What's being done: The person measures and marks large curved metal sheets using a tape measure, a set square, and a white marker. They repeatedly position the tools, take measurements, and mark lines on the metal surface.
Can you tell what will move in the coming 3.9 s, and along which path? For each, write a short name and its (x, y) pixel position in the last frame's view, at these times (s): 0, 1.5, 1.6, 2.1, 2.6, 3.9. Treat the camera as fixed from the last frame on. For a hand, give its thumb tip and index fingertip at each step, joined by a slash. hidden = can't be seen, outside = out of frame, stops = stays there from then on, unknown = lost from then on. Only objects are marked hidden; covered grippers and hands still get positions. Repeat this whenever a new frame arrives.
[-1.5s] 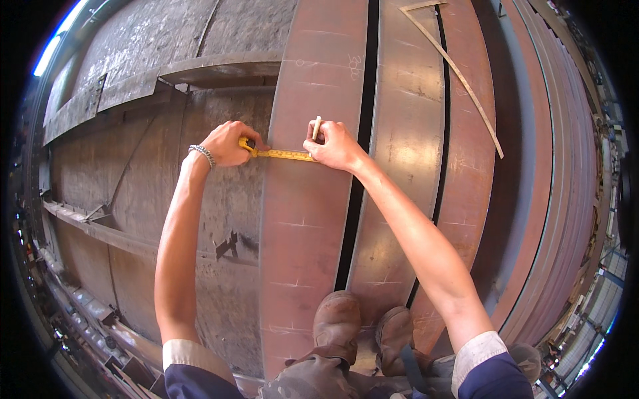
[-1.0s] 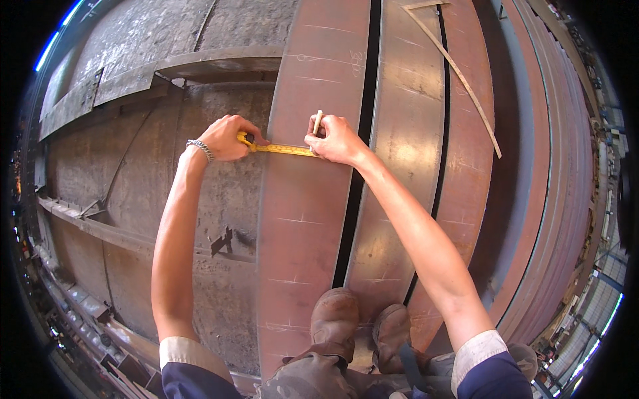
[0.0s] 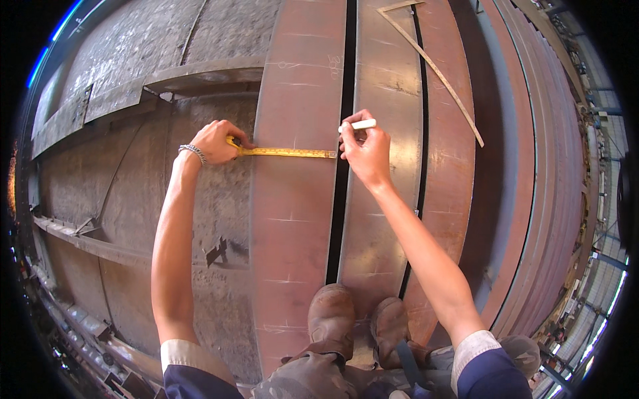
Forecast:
yellow tape measure: (237, 146) (238, 145) (238, 145) (238, 147) (238, 147) (230, 103)
white chalk marker: (359, 125) (407, 154) (402, 152) (308, 129) (306, 129) (581, 148)
left hand: (226, 152)/(244, 144) (235, 149)/(247, 145) (236, 150)/(247, 145) (234, 152)/(247, 147) (235, 154)/(247, 149) (226, 121)/(244, 64)
right hand: (344, 123)/(345, 128) (393, 148)/(392, 153) (386, 148)/(385, 152) (296, 134)/(299, 140) (296, 141)/(301, 144) (574, 136)/(569, 142)

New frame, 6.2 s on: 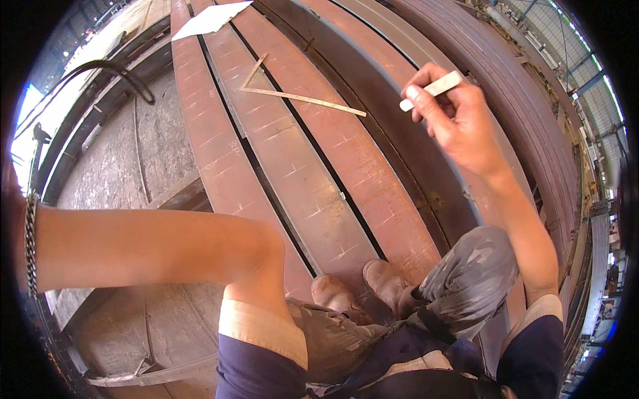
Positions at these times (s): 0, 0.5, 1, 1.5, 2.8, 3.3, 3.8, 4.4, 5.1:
white chalk marker: (432, 90) (337, 31) (288, 14) (255, 36) (266, 42) (250, 71) (234, 107) (248, 114) (370, 81)
right hand: (410, 90)/(413, 99) outside (282, 21)/(291, 23) (254, 43)/(261, 41) (270, 51)/(267, 47) (265, 77)/(265, 77) (247, 110)/(249, 109) (256, 115)/(259, 117) (379, 87)/(380, 87)

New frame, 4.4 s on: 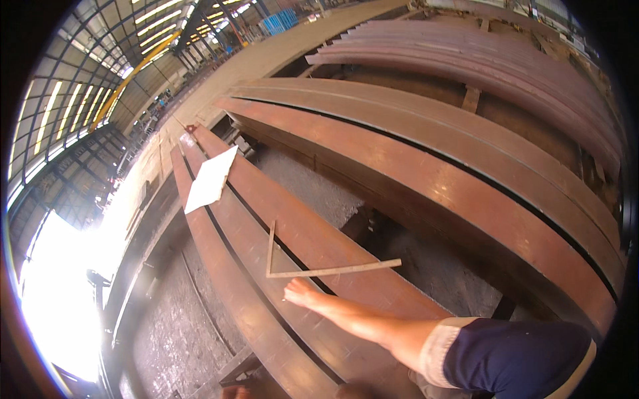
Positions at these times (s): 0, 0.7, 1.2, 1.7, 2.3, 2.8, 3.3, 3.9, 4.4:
yellow tape measure: hidden (335, 340) (324, 350) (277, 360) (277, 333) (278, 360) (267, 381) (275, 376) (275, 373)
white chalk marker: (285, 298) (383, 219) (300, 221) (282, 323) (273, 327) (274, 330) (293, 322) (312, 306) (309, 312)
left hand: (241, 389)/(244, 390) (342, 336)/(329, 334) (329, 347)/(317, 344) (285, 359)/(268, 351) (285, 339)/(264, 335) (283, 361)/(273, 355) (272, 379)/(272, 380) (279, 375)/(276, 377) (280, 372)/(276, 375)
right hand: (292, 297)/(296, 297) (395, 222)/(396, 219) (304, 227)/(317, 218) (282, 325)/(289, 318) (275, 333)/(280, 336) (275, 334)/(287, 337) (293, 328)/(304, 331) (307, 312)/(323, 312) (302, 320)/(317, 315)

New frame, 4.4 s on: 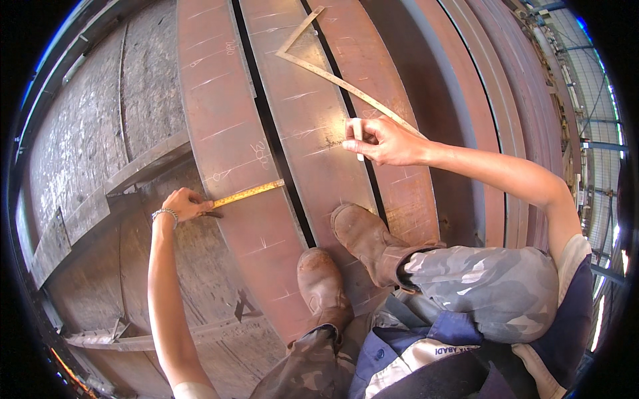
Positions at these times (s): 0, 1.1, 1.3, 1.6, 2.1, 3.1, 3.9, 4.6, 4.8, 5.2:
yellow tape measure: (202, 205) (201, 208) (202, 206) (203, 209) (201, 208) (202, 207) (196, 191) stops
white chalk marker: (357, 137) (317, 144) (260, 165) (248, 168) (245, 170) (267, 140) (299, 118) (294, 120) (294, 121) (262, 137)
left hand: (212, 206)/(201, 208) (212, 206)/(199, 209) (212, 206)/(201, 209) (213, 206)/(202, 209) (214, 208)/(201, 206) (213, 207)/(202, 210) (206, 188)/(194, 195) stops
right hand: (344, 143)/(360, 147) (300, 156)/(302, 161) (253, 178)/(258, 181) (242, 182)/(248, 183) (240, 184)/(247, 185) (253, 148)/(258, 151) (285, 121)/(286, 125) (282, 123)/(283, 128) (281, 124)/(282, 130) (256, 147)/(260, 150)

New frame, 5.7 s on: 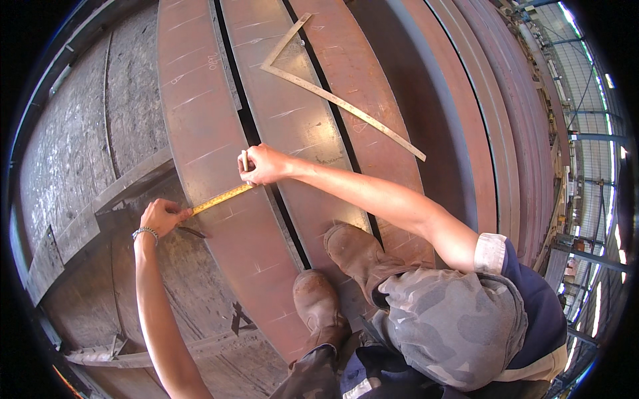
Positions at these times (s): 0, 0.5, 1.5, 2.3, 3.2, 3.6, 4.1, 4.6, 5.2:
yellow tape measure: (182, 212) (181, 212) (186, 211) (187, 211) (185, 212) (214, 207) (252, 191) stops
white chalk marker: (246, 163) (237, 160) (198, 180) (197, 184) (238, 136) (349, 106) (377, 111) (375, 114) (323, 147)
left hand: (190, 212)/(178, 217) (191, 212)/(178, 216) (194, 212)/(182, 213) (196, 211)/(182, 211) (192, 211)/(179, 210) (226, 202)/(212, 209) (266, 189)/(251, 194) stops
right hand: (244, 176)/(248, 177) (236, 162)/(238, 159) (195, 193)/(201, 193) (196, 199)/(201, 196) (226, 143)/(229, 146) (336, 105)/(333, 109) (366, 106)/(362, 111) (364, 110)/(360, 115) (314, 153)/(316, 158)

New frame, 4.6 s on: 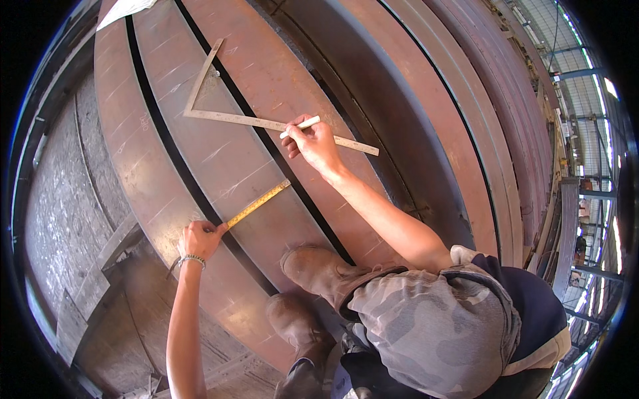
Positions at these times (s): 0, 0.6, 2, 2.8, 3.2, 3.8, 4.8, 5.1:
yellow tape measure: (212, 230) (211, 230) (219, 228) (219, 224) (217, 221) (206, 223) (224, 227) (225, 232)
white chalk marker: (302, 126) (261, 173) (239, 115) (241, 115) (239, 113) (223, 112) (238, 118) (246, 118)
left hand: (224, 226)/(213, 233) (226, 225)/(213, 231) (228, 231)/(216, 237) (230, 225)/(215, 231) (227, 222)/(213, 227) (215, 223)/(210, 232) (234, 230)/(220, 234) (236, 235)/(222, 238)
right hand: (288, 126)/(287, 131) (253, 183)/(258, 186) (234, 122)/(232, 120) (234, 122)/(232, 125) (231, 118)/(230, 121) (216, 122)/(216, 122) (231, 125)/(231, 127) (237, 125)/(238, 127)

